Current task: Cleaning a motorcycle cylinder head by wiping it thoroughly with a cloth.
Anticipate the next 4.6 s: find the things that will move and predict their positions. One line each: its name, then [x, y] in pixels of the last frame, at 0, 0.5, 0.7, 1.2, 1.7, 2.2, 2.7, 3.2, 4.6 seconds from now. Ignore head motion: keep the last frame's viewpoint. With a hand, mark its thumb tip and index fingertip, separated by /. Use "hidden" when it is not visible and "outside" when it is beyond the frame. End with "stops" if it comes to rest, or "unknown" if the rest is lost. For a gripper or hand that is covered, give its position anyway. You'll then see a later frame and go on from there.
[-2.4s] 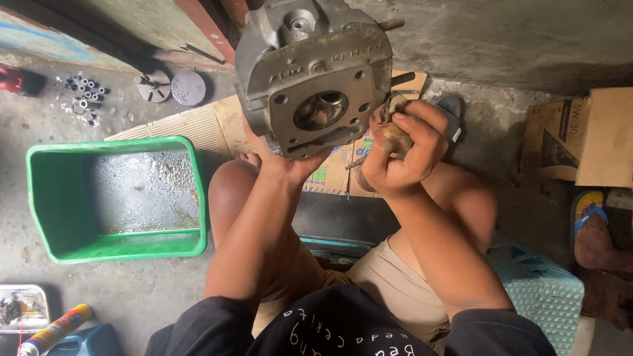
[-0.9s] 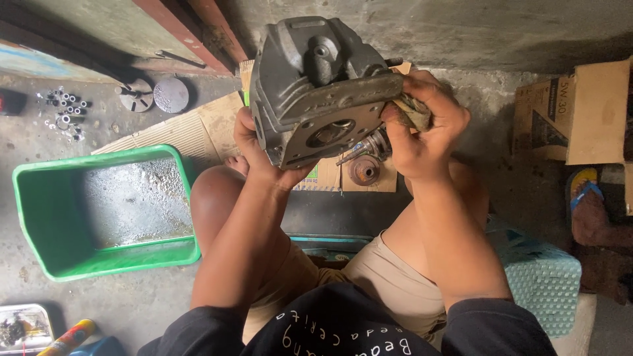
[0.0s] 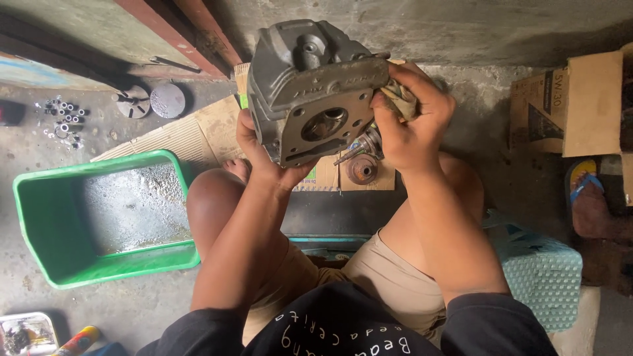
grey metal motorcycle cylinder head: [316, 91] [313, 87] [318, 92] [320, 99] [318, 93] [313, 94] [313, 81] [289, 68] [277, 65]
dirty tan cloth rag: [400, 99] [417, 83] [410, 90] [366, 117] [390, 93] [357, 99] [438, 59] [398, 72] [317, 136]
left hand: [264, 117]/[290, 96] [259, 108]/[298, 84] [269, 115]/[300, 87] [295, 119]/[313, 103] [286, 112]/[303, 92] [291, 113]/[309, 96] [265, 101]/[296, 83] [240, 90]/[277, 67] [235, 91]/[253, 75]
right hand: [381, 95]/[379, 72] [402, 74]/[417, 46] [390, 74]/[399, 59] [357, 118]/[357, 72] [381, 81]/[393, 49] [347, 89]/[360, 51] [442, 55]/[441, 32] [409, 64]/[407, 41] [295, 140]/[285, 127]

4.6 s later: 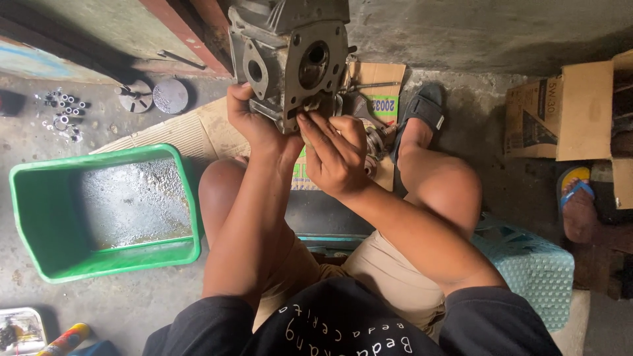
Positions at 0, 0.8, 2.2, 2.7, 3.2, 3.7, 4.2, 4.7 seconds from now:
grey metal motorcycle cylinder head: [290, 57] [297, 60] [310, 67] [297, 65] [315, 68] [309, 67] stops
dirty tan cloth rag: [328, 127] [305, 137] [331, 109] [313, 122] [359, 112] [320, 120] [325, 124] [332, 91]
left hand: [248, 81]/[267, 66] [266, 86]/[276, 82] [286, 83]/[294, 80] [282, 94]/[290, 93] [270, 90]/[288, 82] [267, 89]/[278, 89] [280, 90]/[292, 83] [286, 88]/[292, 82]
right hand: [306, 130]/[297, 117] [293, 142]/[297, 119] [334, 121]/[328, 110] [315, 120]/[310, 108] [374, 112]/[363, 101] [327, 129]/[317, 115] [329, 120]/[319, 114] [324, 101]/[322, 93]

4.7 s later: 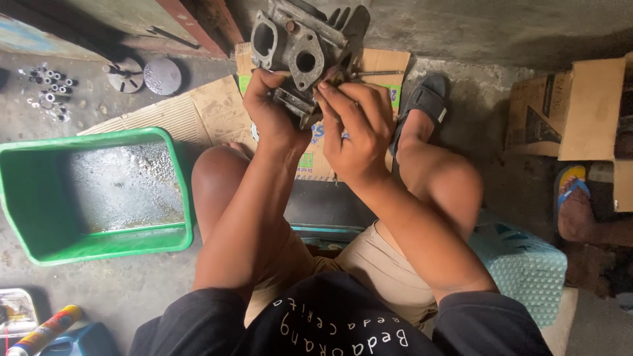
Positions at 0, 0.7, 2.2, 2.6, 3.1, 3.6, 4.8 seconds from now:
dirty tan cloth rag: [332, 83] [336, 82] [368, 77] [326, 97] [332, 66] [331, 81] [347, 73]
left hand: [283, 77]/[290, 70] [282, 74]/[286, 73] [287, 75]/[277, 75] [276, 80]/[258, 79] [279, 72]/[289, 71] [275, 71]/[277, 75] [294, 85]/[267, 78]
right hand: [323, 94]/[321, 85] [338, 102]/[332, 94] [374, 79]/[371, 68] [316, 107]/[309, 96] [327, 96]/[333, 56] [314, 114]/[305, 92] [330, 86]/[339, 82]

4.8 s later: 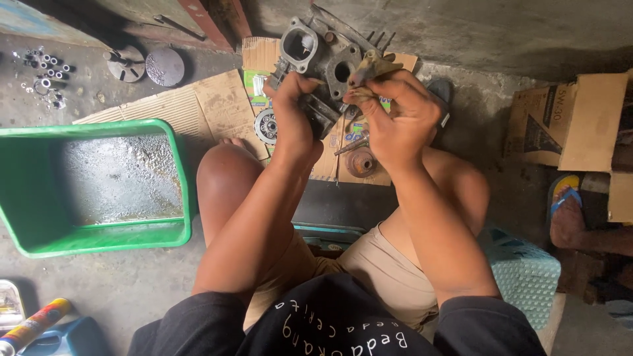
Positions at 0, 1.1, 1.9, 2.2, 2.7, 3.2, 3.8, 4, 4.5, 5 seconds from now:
grey metal motorcycle cylinder head: [322, 65] [325, 66] [332, 73] [325, 71] [340, 79] [358, 70] [369, 38] [363, 39] [339, 44] [308, 77]
dirty tan cloth rag: [370, 77] [365, 82] [394, 71] [368, 67] [380, 79] [401, 82] [430, 83] [415, 93] [383, 101] [331, 143]
left hand: [308, 85]/[278, 76] [317, 85]/[286, 72] [327, 90]/[299, 74] [320, 93]/[291, 77] [340, 87]/[306, 72] [336, 65]/[327, 41] [323, 77]/[300, 24] [320, 74]/[300, 29] [275, 48]/[283, 40] [242, 48]/[259, 73]
right hand: [351, 89]/[360, 86] [354, 103]/[344, 93] [381, 94]/[372, 73] [331, 129]/[341, 90] [362, 125]/[362, 85] [357, 115]/[385, 82] [386, 96]/[428, 58] [378, 102]/[416, 64] [344, 108]/[383, 76] [320, 155]/[328, 118]

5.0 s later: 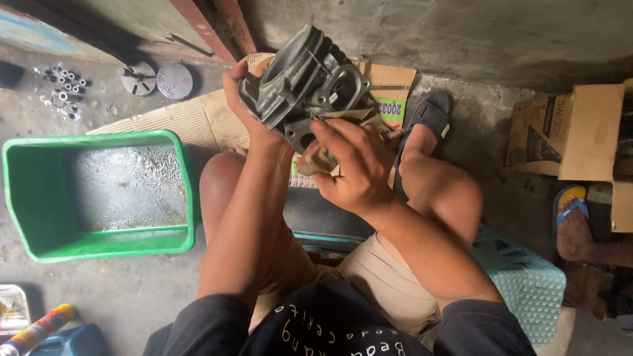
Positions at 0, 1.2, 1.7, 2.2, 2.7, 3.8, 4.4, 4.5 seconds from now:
grey metal motorcycle cylinder head: [305, 87] [318, 88] [318, 86] [320, 86] [333, 101] [355, 107] [336, 82] [337, 79]
dirty tan cloth rag: [324, 148] [341, 130] [345, 114] [341, 123] [362, 151] [377, 153] [321, 107] [330, 112]
left hand: [243, 61]/[258, 84] [261, 68]/[287, 69] [262, 73]/[280, 79] [262, 71]/[279, 83] [275, 74]/[282, 90] [297, 74]/[311, 100] [271, 65]/[312, 74] [277, 64]/[297, 93]
right hand: [314, 159]/[321, 125] [311, 158]/[324, 131] [324, 148]/[326, 122] [319, 151]/[333, 138] [370, 171]/[391, 166] [395, 184]/[410, 176] [317, 132]/[322, 111] [328, 144]/[329, 115]

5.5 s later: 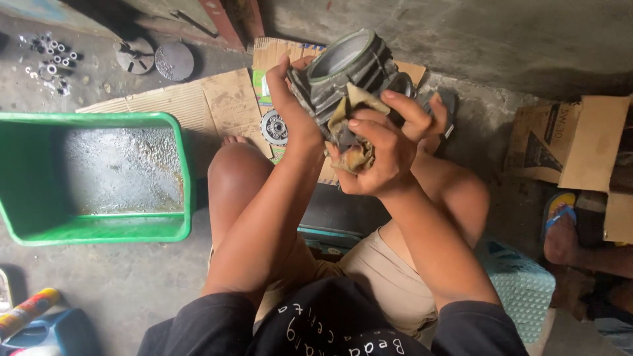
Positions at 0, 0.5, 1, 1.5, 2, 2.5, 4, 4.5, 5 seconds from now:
grey metal motorcycle cylinder head: [344, 83] [354, 81] [351, 79] [352, 80] [348, 76] [356, 78] [362, 81] [372, 83] [433, 75]
dirty tan cloth rag: [352, 131] [374, 127] [356, 121] [356, 121] [371, 121] [368, 125] [378, 134] [426, 94] [480, 93]
left hand: [283, 60]/[308, 66] [293, 49]/[312, 66] [287, 51]/[319, 58] [287, 49]/[319, 52] [286, 43]/[313, 55] [302, 47]/[328, 65] [316, 39]/[328, 56] [362, 49]/[321, 47] [386, 87]/[386, 47]
right hand: [336, 150]/[357, 128] [345, 147]/[389, 135] [345, 153]/[358, 135] [345, 176]/[343, 130] [341, 143]/[376, 125] [348, 133]/[360, 114] [358, 129]/[379, 113] [410, 82]/[423, 64] [489, 64]/[481, 48]

